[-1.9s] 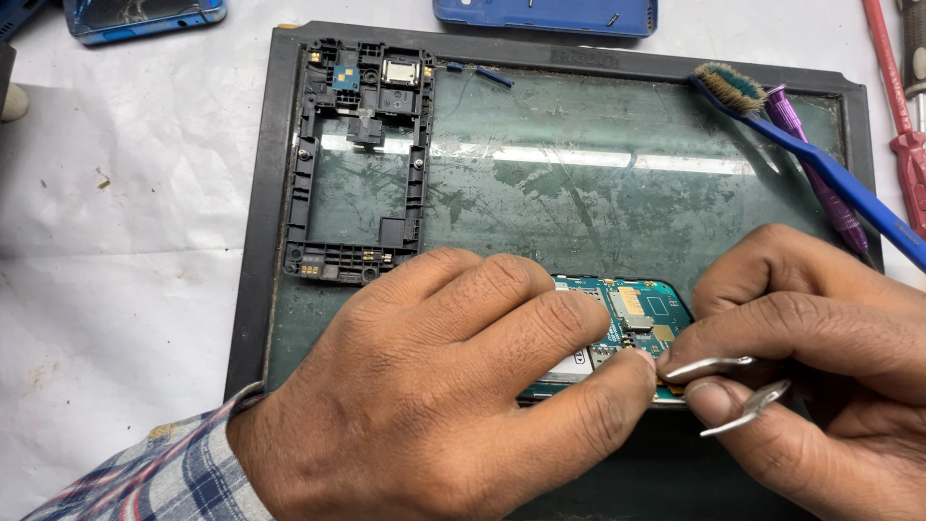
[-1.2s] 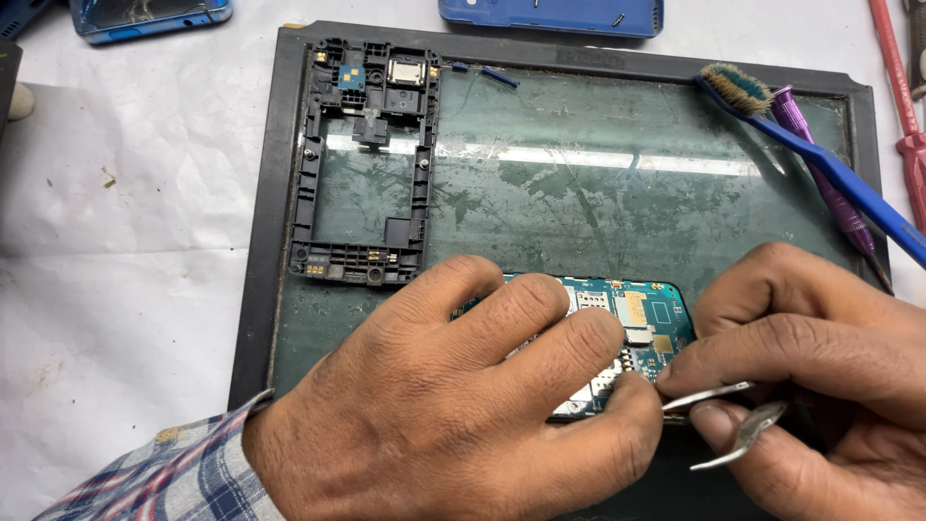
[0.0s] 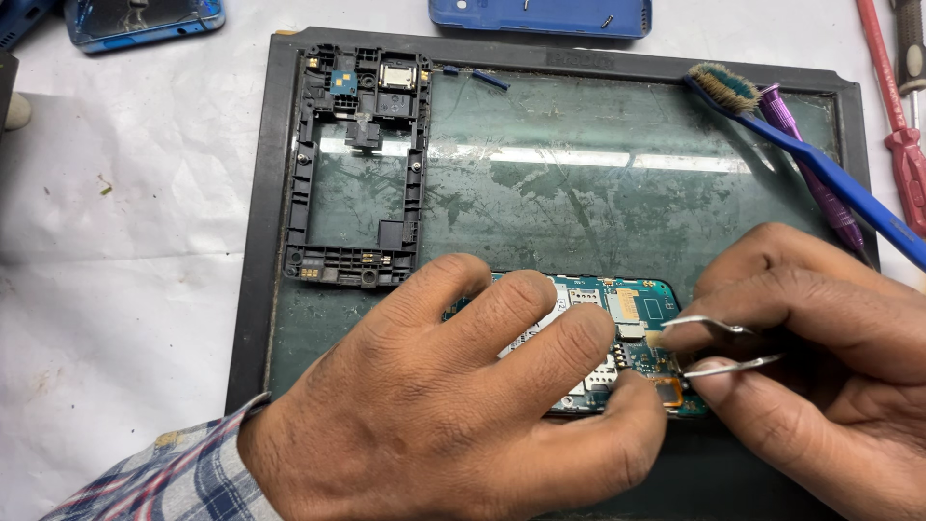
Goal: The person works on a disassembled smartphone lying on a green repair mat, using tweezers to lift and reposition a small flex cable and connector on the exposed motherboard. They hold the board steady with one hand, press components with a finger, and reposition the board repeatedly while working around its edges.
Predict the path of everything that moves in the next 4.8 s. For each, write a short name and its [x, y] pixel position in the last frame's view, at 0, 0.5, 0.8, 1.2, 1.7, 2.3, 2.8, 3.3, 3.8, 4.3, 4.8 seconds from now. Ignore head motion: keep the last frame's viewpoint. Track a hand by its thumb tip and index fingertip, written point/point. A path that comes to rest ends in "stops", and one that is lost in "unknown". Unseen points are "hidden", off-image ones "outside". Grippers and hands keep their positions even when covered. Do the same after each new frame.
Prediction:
opened smartphone with exposed motherboard: [567, 344] [597, 334] [561, 323] [557, 320] [551, 318] [548, 319] [546, 317] [547, 316] [547, 316] [545, 321] [546, 301]
curved metal tweezers: [744, 347] [763, 386] [697, 420] [688, 424] [692, 438] [730, 408] [716, 440] [738, 434] [788, 351] [776, 351] [816, 310]
left hand: [635, 422]/[642, 391] [591, 372]/[604, 324] [563, 374]/[579, 333] [570, 425]/[574, 328] [553, 412]/[572, 257] [550, 403]/[576, 254] [544, 400]/[568, 253] [547, 399]/[577, 263] [583, 467]/[638, 370] [586, 448]/[635, 371] [580, 385]/[620, 325]
right hand: [709, 373]/[680, 342] [698, 411]/[679, 350] [657, 425]/[642, 350] [646, 417]/[633, 345] [673, 446]/[630, 360] [697, 399]/[659, 328] [697, 423]/[662, 361] [714, 401]/[676, 352] [727, 339]/[702, 316] [719, 345]/[692, 311] [758, 329]/[784, 273]

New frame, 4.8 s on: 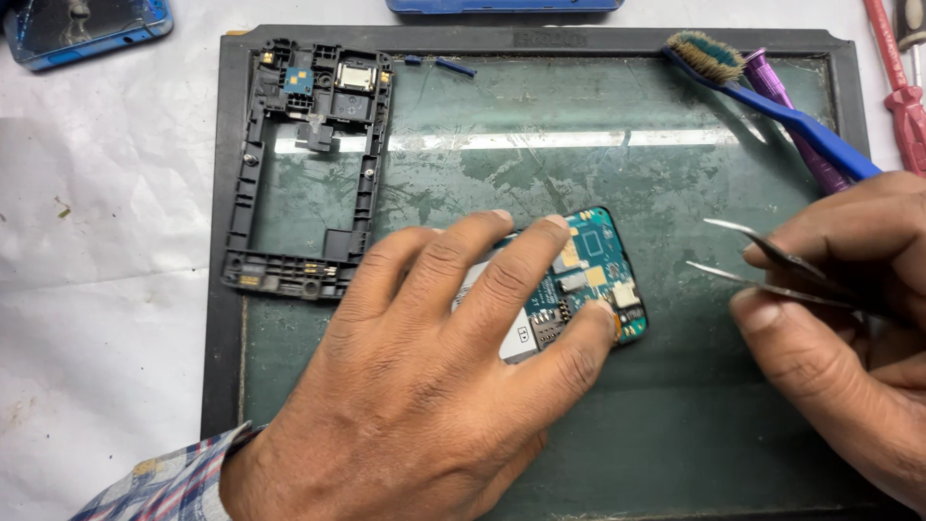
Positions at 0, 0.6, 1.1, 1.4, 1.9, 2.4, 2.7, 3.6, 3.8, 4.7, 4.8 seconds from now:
curved metal tweezers: [817, 285] [749, 357] [706, 346] [706, 345] [702, 342] [696, 338] [699, 338] [722, 338] [712, 339] [702, 333] [701, 334]
left hand: [567, 382]/[604, 317] [550, 351]/[579, 314] [560, 362]/[584, 313] [559, 354]/[584, 311] [561, 361]/[587, 313] [566, 376]/[592, 313] [568, 372]/[602, 309] [541, 393]/[609, 304] [544, 395]/[611, 311] [550, 387]/[615, 310] [549, 387]/[613, 310]
right hand: [757, 309]/[783, 249] [712, 367]/[727, 311] [693, 368]/[699, 322] [696, 369]/[694, 325] [691, 358]/[693, 327] [684, 362]/[686, 330] [690, 352]/[693, 324] [697, 346]/[712, 306] [698, 352]/[706, 315] [696, 353]/[698, 318] [692, 354]/[694, 314]

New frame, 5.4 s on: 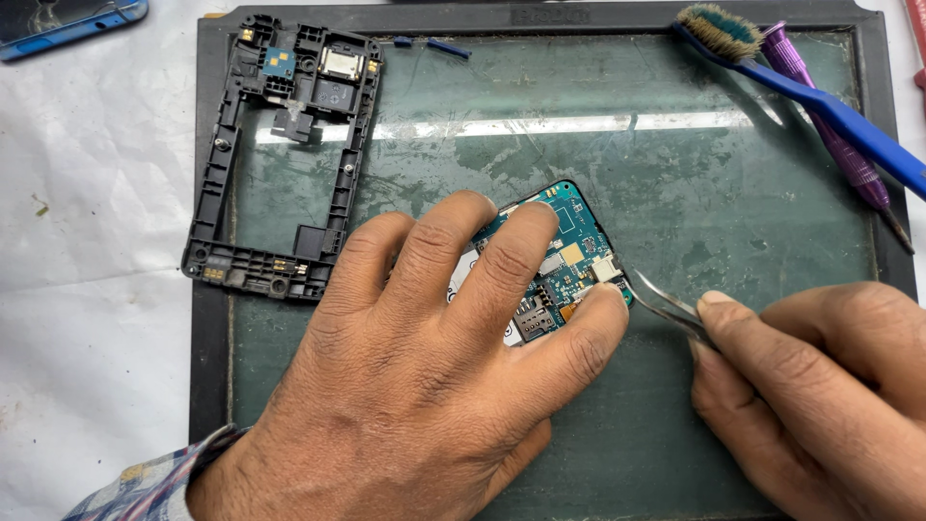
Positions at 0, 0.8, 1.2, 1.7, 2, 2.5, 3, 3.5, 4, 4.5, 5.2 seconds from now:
opened smartphone with exposed motherboard: [515, 291] [533, 300] [532, 300] [532, 301] [533, 301] [534, 301] [531, 302] [531, 302] [530, 303] [513, 309] [501, 310]
curved metal tweezers: [715, 337] [808, 300] [790, 296] [797, 291] [791, 300] [789, 303] [788, 295] [800, 315] [769, 330] [818, 294] [798, 160]
left hand: [546, 385]/[611, 306] [556, 387]/[624, 321] [558, 392]/[622, 321] [556, 383]/[622, 321] [562, 383]/[622, 321] [562, 383]/[622, 321] [557, 390]/[614, 310] [551, 390]/[575, 290] [555, 378]/[580, 276] [533, 376]/[490, 191] [396, 228]/[259, 53]
right hand: [702, 354]/[708, 312] [856, 305]/[827, 300] [814, 283]/[785, 295] [847, 281]/[783, 295] [829, 284]/[764, 310] [814, 283]/[763, 313] [828, 280]/[802, 293] [822, 310]/[789, 318] [792, 329]/[804, 351] [892, 273]/[833, 283] [791, 215]/[804, 145]

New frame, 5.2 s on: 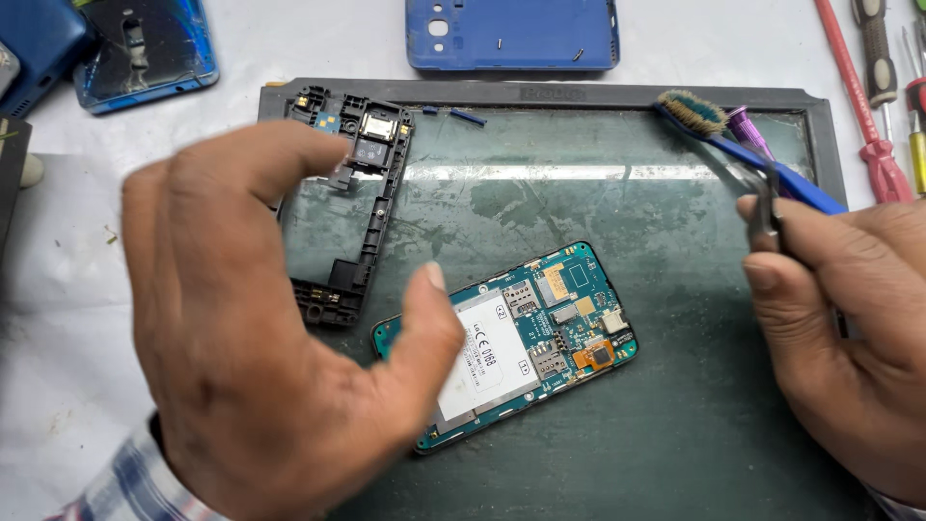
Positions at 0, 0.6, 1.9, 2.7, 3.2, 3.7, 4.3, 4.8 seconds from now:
curved metal tweezers: [765, 220] [724, 232] [700, 228] [711, 245] stops
black plastic phone midframe: [333, 203] [328, 193] [367, 195] stops
small camera module with flex cable: hidden [367, 386] [367, 386] [367, 386] hidden hidden [371, 372] [491, 372]
left hand: [418, 269]/[329, 134] [371, 259]/[214, 107] [387, 267]/[296, 112] [356, 408]/[322, 355] [340, 400]/[316, 398] [337, 411]/[317, 412] [346, 390]/[327, 399] [467, 404]/[470, 403]
right hand: [760, 268]/[769, 208] [721, 268]/[732, 205] [693, 316]/[699, 238] [688, 309]/[694, 244] [690, 314]/[696, 247] [690, 321]/[690, 250] [691, 320]/[692, 250] [674, 332]/[680, 270]

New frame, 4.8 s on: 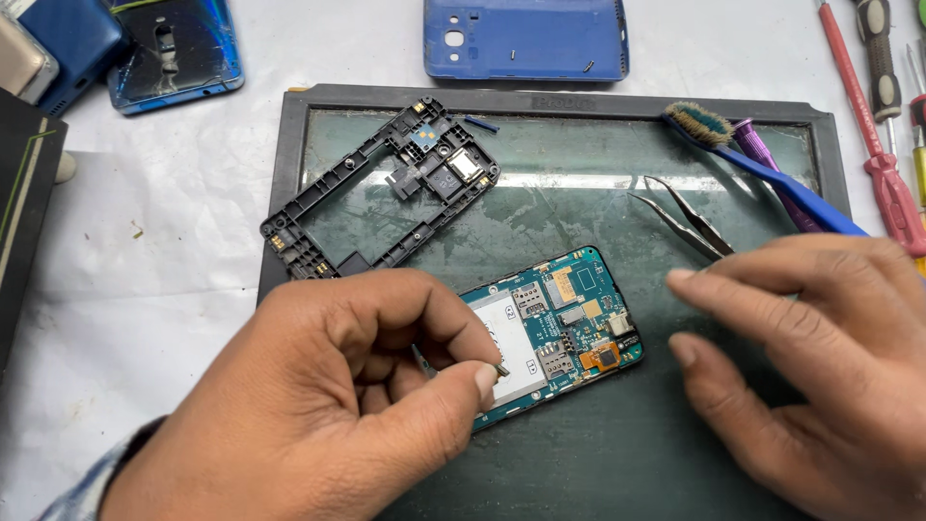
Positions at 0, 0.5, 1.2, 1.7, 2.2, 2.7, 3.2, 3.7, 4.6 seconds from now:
opened smartphone with exposed motherboard: [514, 344] [514, 344] [514, 344] [522, 386] [528, 416] stops
small camera module with flex cable: [501, 370] [597, 449] [645, 435] [700, 378] [677, 387] [645, 417] [648, 424] [639, 436] [630, 421]
left hand: [476, 402]/[479, 401] [570, 457]/[554, 442] [564, 439]/[551, 389] [534, 453]/[535, 310] [591, 445]/[562, 370] [596, 432]/[590, 391] [626, 444]/[597, 440] [615, 457]/[607, 422] [599, 459]/[578, 456]
right hand: [679, 337]/[685, 276] [613, 482]/[612, 424] [665, 441]/[662, 422] [734, 373]/[731, 346] [708, 393]/[676, 360] [676, 424]/[639, 387] [671, 434]/[669, 398] [665, 445]/[652, 402] [651, 434]/[646, 396]

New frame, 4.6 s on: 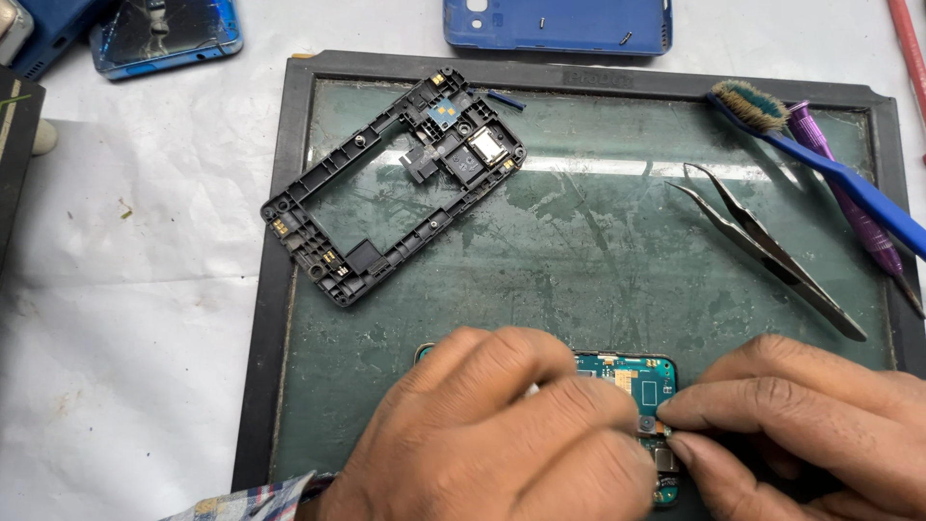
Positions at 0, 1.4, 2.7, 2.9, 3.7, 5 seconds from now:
left hand: [635, 478]/[611, 472] [653, 476]/[611, 475] [641, 507]/[617, 509] [646, 509]/[617, 512] [628, 511]/[608, 512] outside/[608, 507]
right hand: [676, 440]/[672, 400] [701, 459]/[670, 421] [706, 429]/[676, 401] [706, 434]/[676, 405] [701, 498]/[669, 443] [715, 441]/[692, 403]

